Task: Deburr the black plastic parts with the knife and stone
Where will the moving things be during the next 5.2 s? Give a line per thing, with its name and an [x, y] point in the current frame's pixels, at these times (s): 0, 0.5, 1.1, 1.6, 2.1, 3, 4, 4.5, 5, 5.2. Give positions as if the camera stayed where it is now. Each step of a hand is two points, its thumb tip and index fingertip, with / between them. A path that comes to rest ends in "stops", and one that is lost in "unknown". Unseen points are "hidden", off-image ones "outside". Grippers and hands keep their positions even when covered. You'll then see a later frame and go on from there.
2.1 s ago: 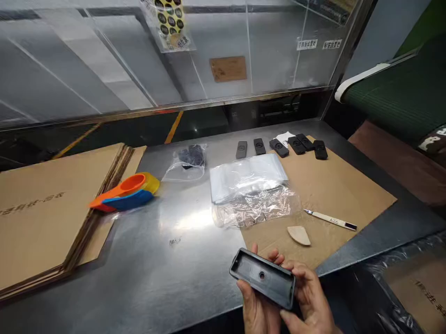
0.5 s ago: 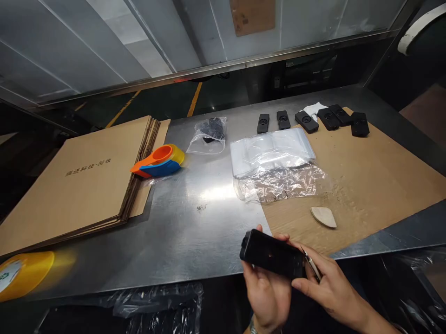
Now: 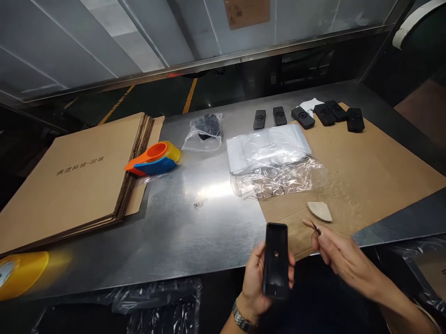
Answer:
black plastic shell: [276, 260] [258, 252] [254, 254] [252, 256] [238, 264] [234, 275] [238, 272] [252, 256] stops
slim utility knife: [318, 232] [284, 299] [283, 297] [282, 298] [284, 295] [280, 296] [283, 291] [306, 272] [313, 284] [315, 284]
left hand: [267, 240]/[292, 260] [242, 242]/[269, 244] [236, 247]/[266, 244] [235, 253]/[265, 247] [220, 280]/[245, 248] [214, 302]/[242, 258] [222, 289]/[243, 253] [234, 248]/[258, 241] [235, 249]/[261, 243] [237, 250]/[263, 245]
right hand: [318, 238]/[303, 225] [283, 297]/[296, 333] [284, 299]/[296, 331] [283, 300]/[289, 330] [300, 304]/[285, 290] [298, 303]/[282, 287] [299, 298]/[284, 281] [300, 279]/[286, 261] [303, 288]/[290, 271] [303, 288]/[291, 272]

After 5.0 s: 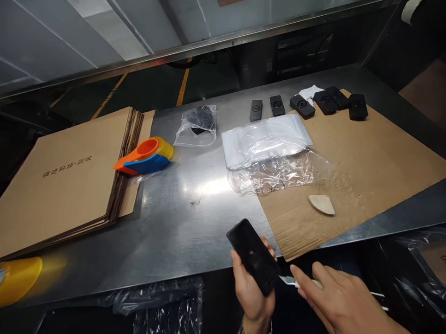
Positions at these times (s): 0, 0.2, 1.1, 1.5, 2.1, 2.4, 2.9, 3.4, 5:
black plastic shell: [254, 256] [254, 258] [259, 255] [255, 254] [286, 256] [296, 273] [298, 275] [294, 272] [293, 212]
slim utility knife: [321, 287] [322, 287] [308, 280] [310, 308] [307, 273] [313, 253] [319, 223] [316, 235] [359, 184]
left hand: [234, 249]/[262, 241] [237, 250]/[264, 243] [243, 245]/[270, 243] [238, 251]/[264, 240] [277, 244]/[288, 250] [287, 247]/[311, 268] [289, 250]/[316, 279] [282, 252]/[308, 266] [272, 205]/[276, 196]
right hand: [308, 287]/[294, 268] [307, 287]/[294, 269] [305, 281]/[312, 295] [295, 287]/[302, 322] [290, 289]/[300, 284] [297, 260]/[308, 265] [307, 231]/[311, 239] [303, 242]/[300, 239] [282, 179]/[280, 179]

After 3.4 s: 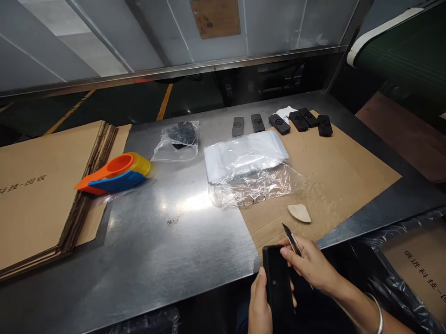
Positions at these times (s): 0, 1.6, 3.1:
black plastic shell: [279, 286] [276, 223] [276, 223]
slim utility knife: [293, 243] [329, 192] [329, 192]
left hand: [262, 264]/[287, 276] [252, 217]/[257, 207] [270, 199]/[268, 206]
right hand: [280, 252]/[279, 249] [262, 191]/[260, 191] [266, 207]/[278, 211]

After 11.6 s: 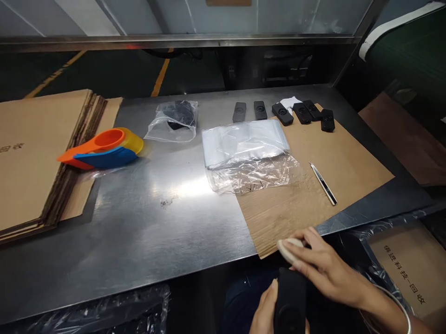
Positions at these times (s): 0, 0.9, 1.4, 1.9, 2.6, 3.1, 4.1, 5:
black plastic shell: [291, 306] [265, 276] [261, 264] [256, 266] [264, 270] [268, 262] [276, 267] [270, 276]
beige wedge-shaped stone: [291, 250] [297, 281] [283, 302] [300, 269] [292, 210] [299, 203] [299, 203] [294, 204]
left hand: [274, 299]/[286, 283] [248, 248]/[277, 255] [244, 240]/[270, 246] [235, 267]/[261, 242] [260, 305]/[266, 244] [279, 276]/[260, 241] [280, 297]/[260, 250] [272, 320]/[274, 252]
right hand: [301, 266]/[281, 247] [310, 293]/[291, 274] [283, 307]/[271, 293] [310, 278]/[292, 265] [293, 214]/[285, 202] [280, 278]/[276, 242] [285, 299]/[281, 269] [292, 212]/[285, 200]

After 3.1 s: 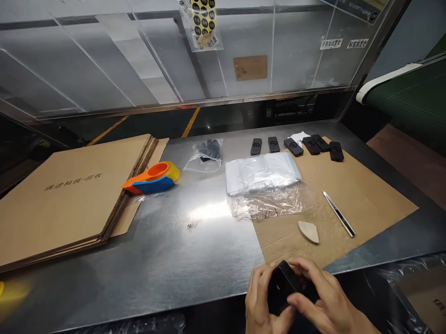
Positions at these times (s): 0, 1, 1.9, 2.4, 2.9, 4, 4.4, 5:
black plastic shell: [284, 289] [292, 295] [287, 307] outside outside [291, 285] [292, 294] [283, 285]
beige wedge-shaped stone: [309, 231] [309, 231] [307, 233] [301, 311] [304, 311] [307, 233] stops
left hand: [296, 307]/[276, 267] outside/[276, 279] outside/[290, 283] outside/[302, 319] outside/[301, 325] [293, 299]/[279, 256] [277, 270]/[289, 274] [267, 262]/[287, 263]
right hand: [296, 303]/[291, 266] [301, 322]/[296, 293] [306, 240]/[298, 228] outside/[280, 325] outside/[292, 321] [296, 264]/[287, 245] [297, 261]/[288, 245] [296, 256]/[291, 247]

